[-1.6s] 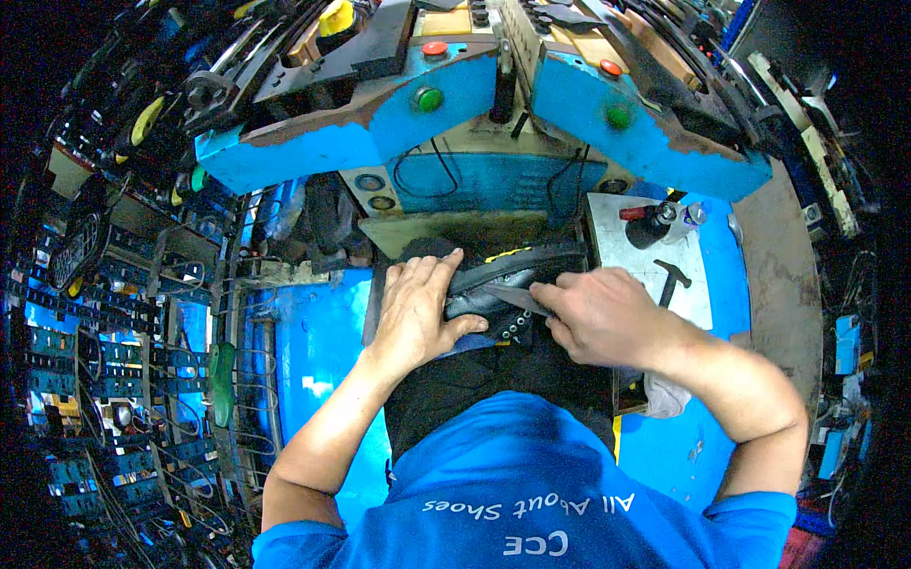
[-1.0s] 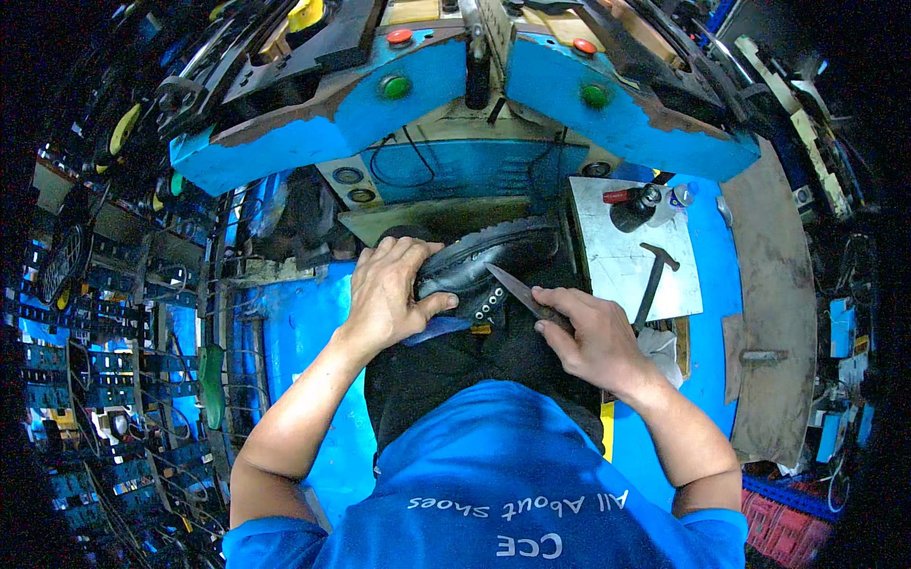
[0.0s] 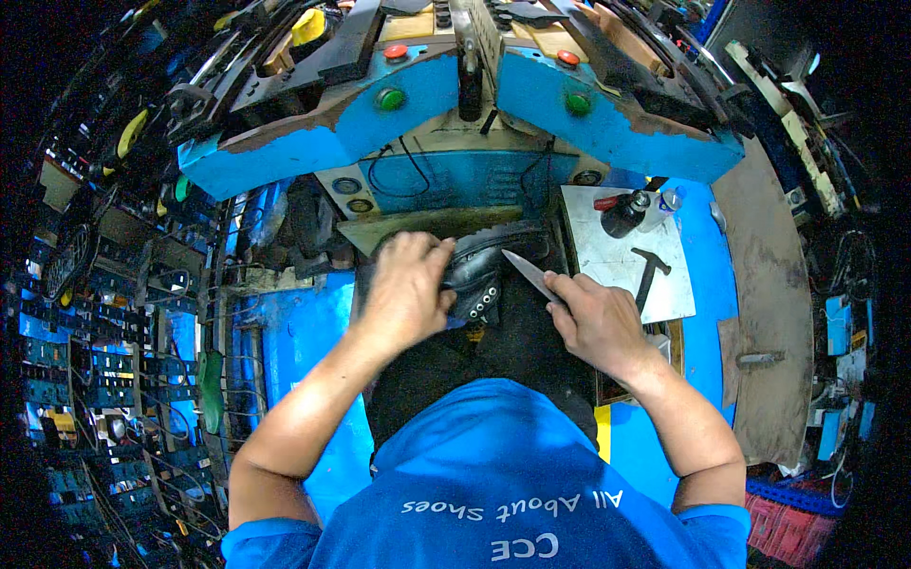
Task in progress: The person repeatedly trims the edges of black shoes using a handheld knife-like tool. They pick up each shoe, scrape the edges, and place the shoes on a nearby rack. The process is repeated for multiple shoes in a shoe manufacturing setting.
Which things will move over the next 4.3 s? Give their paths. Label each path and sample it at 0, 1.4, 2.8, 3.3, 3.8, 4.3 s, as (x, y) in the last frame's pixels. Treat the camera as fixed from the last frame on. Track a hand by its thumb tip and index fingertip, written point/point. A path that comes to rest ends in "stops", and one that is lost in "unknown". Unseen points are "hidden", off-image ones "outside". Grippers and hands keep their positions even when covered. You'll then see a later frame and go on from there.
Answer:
black shoe on a blue last: (481, 270) (513, 259) (467, 261) (475, 275) (508, 265) (511, 267)
large metal scissors: (541, 282) (594, 287) (615, 289) (564, 286) (566, 265) (562, 248)
left hand: (448, 300)/(443, 241) (518, 274)/(521, 211) (421, 305)/(389, 233) (432, 309)/(417, 253) (499, 284)/(485, 232) (498, 286)/(478, 232)
right hand: (554, 307)/(554, 279) (574, 310)/(582, 292) (610, 310)/(613, 293) (564, 308)/(570, 286) (566, 294)/(574, 282) (565, 267)/(572, 249)

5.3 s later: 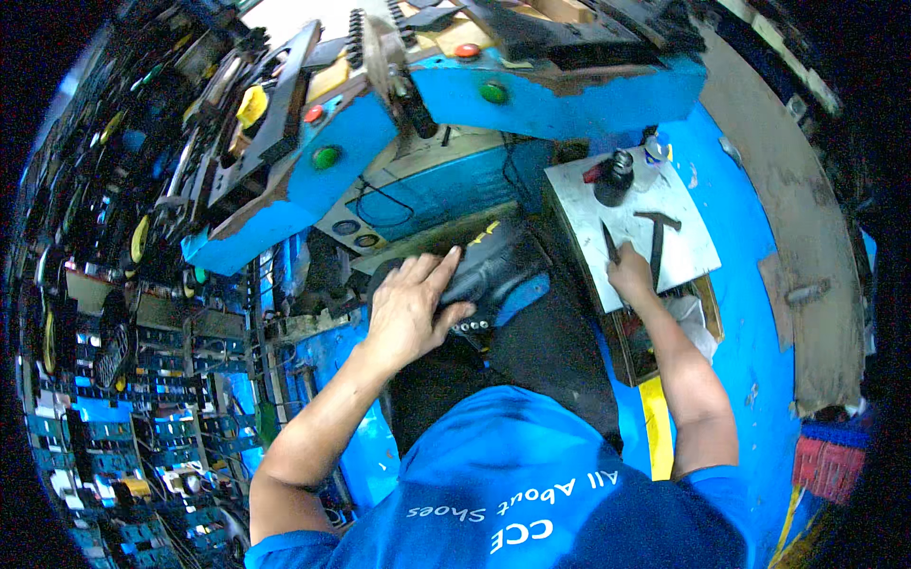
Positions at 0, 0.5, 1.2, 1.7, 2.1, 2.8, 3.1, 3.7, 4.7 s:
black shoe on a blue last: (491, 277) (431, 300) (418, 243) (482, 253) (487, 247) (458, 239) (452, 251) outside outside
large metal scissors: (612, 249) (635, 260) stops
black-handled hammer: (658, 245) (658, 245) (663, 233) (681, 222) (741, 203) (644, 228) (657, 243) (660, 263) (660, 263)
left hand: (463, 315)/(443, 255) (429, 337)/(393, 291) (412, 319)/(403, 230) (440, 297)/(441, 207) (444, 292)/(441, 204) (425, 292)/(418, 202) (443, 297)/(441, 251) (323, 59)/(304, 49) (259, 98)/(232, 104)
right hand: (611, 259)/(621, 250) (447, 318)/(421, 266) (641, 229)/(656, 229) (670, 222)/(681, 233) (729, 181)/(688, 174) (636, 245)/(646, 247) (646, 252)/(659, 240) outside (504, 91)/(490, 19)

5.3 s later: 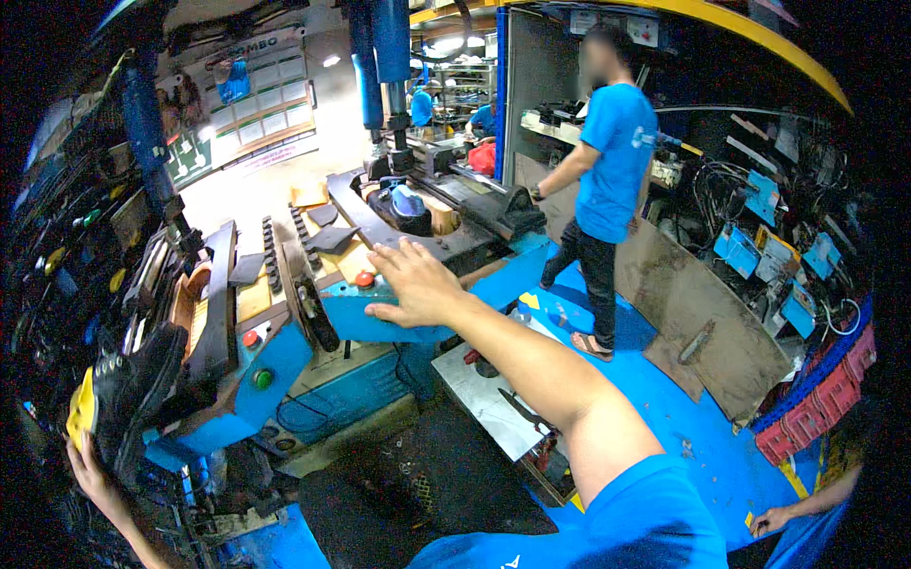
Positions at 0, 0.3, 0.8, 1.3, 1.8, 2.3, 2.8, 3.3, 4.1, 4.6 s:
black shoe on a yellow last: (128, 398) (209, 541) hidden hidden hidden hidden hidden hidden hidden hidden
black rubber sole with yellow inserts: hidden hidden hidden hidden (172, 423) (407, 496) (390, 549) (383, 543) (401, 461) (399, 452)
black shoe on a yellow last: hidden hidden hidden hidden hidden hidden hidden (357, 474) (593, 383) (451, 489)
left hand: (81, 432)/(75, 417) outside/(172, 568) unknown
right hand: (374, 311)/(377, 253) (407, 260)/(389, 219) unknown

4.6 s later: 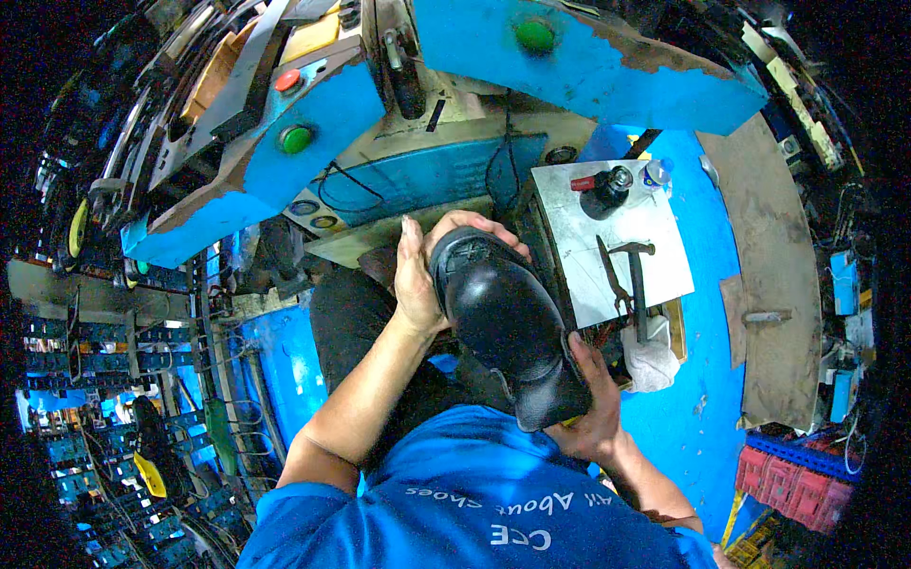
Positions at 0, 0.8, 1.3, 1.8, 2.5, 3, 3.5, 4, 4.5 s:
black rubber sole with yellow inserts: (463, 253) (472, 257) (475, 242) (466, 283) (466, 301) (483, 324) (465, 417) (434, 332) (434, 311)
black shoe on a yellow last: (512, 330) (518, 327) (525, 313) (506, 282) (425, 355) (449, 323) (428, 332) (415, 246) (419, 227)
left hand: (399, 213)/(487, 224) (445, 235)/(507, 235) (500, 296)/(483, 200) (474, 233)/(449, 194) (439, 353)/(390, 273) (447, 324)/(434, 286) (429, 412)/(429, 396) (418, 308)/(398, 258) (415, 289)/(401, 252)
right hand: (535, 420)/(572, 335) (535, 415)/(572, 331) (544, 392)/(580, 310) (537, 331)/(546, 242) (534, 345)/(503, 203) (497, 297)/(468, 261) (495, 423)/(471, 397) (449, 308)/(449, 262) (441, 292)/(448, 250)

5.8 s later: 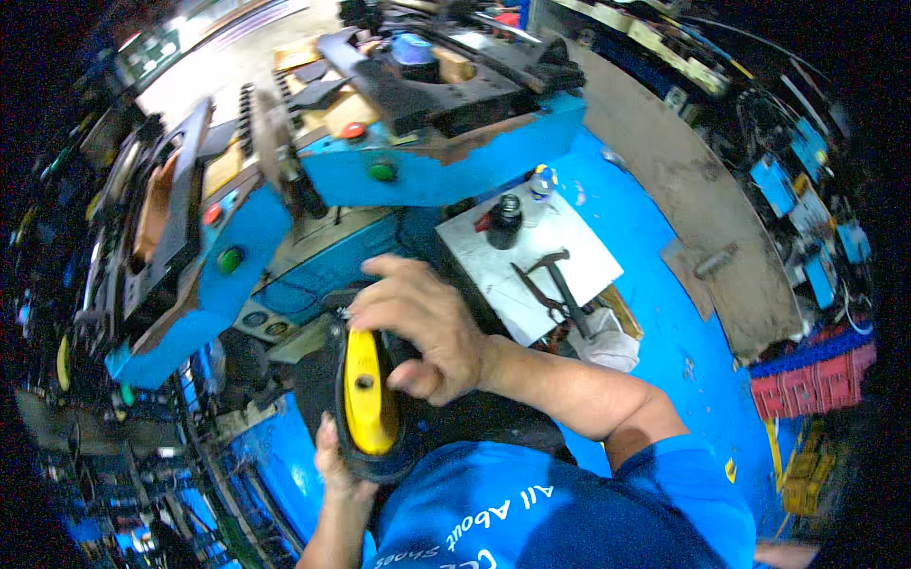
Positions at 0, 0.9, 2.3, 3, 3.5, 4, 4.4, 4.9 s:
large metal scissors: (538, 293) (494, 299) (482, 323) (433, 369) (398, 351) (446, 341) (453, 319) (431, 308)
black rubber sole with yellow inserts: (346, 420) (357, 340) (384, 280) (353, 350) (371, 327) (375, 320) (380, 309) (375, 324)
black shoe on a yellow last: (370, 387) (356, 381) (371, 346) (371, 372) (382, 365) (388, 356) (395, 346) (393, 355)
left hand: (319, 417)/(355, 383) (349, 420)/(314, 369) (395, 329)/(359, 276) (351, 420)/(312, 382) (388, 389)/(332, 334) (376, 380)/(355, 334) (406, 365)/(344, 302) (408, 367)/(340, 300)
right hand: (390, 362)/(383, 321) (493, 306)/(489, 280) (492, 345)/(485, 324) (469, 378)/(455, 352) (436, 350)/(419, 338) (469, 361)/(459, 336) (482, 331)/(478, 316) (465, 313)/(461, 299)

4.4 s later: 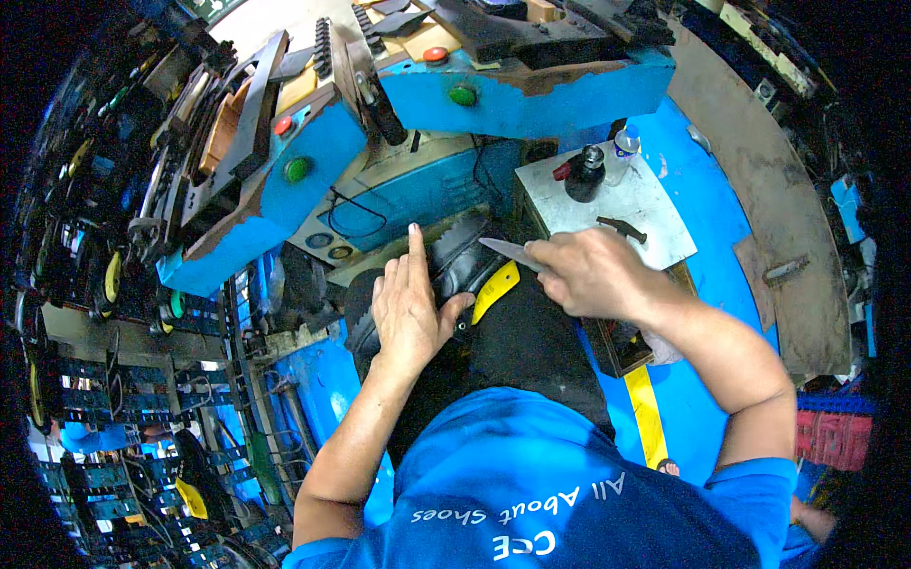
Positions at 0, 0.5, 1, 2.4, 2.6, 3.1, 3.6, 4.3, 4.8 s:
large metal scissors: (520, 255) (499, 240) (496, 252) hidden hidden hidden hidden (642, 229) (642, 229)
black rubber sole with yellow inserts: (446, 239) (438, 253) (446, 246) hidden (184, 189) hidden hidden hidden hidden
black shoe on a yellow last: (455, 277) (452, 286) (457, 283) (302, 197) (143, 201) (227, 112) (212, 101) (193, 94) (193, 94)
left hand: (464, 301)/(409, 227) (466, 302)/(405, 223) (462, 304)/(432, 243) (376, 347)/(271, 296) (157, 251)/(133, 243) (232, 126)/(206, 131) (219, 121)/(191, 118) (180, 146)/(180, 141) (178, 149)/(179, 143)
right hand: (548, 276)/(546, 261) (533, 256)/(531, 240) (513, 271)/(512, 252) (293, 150)/(296, 145) (244, 164)/(241, 105) (302, 191)/(274, 105) (257, 160)/(247, 72) outside outside

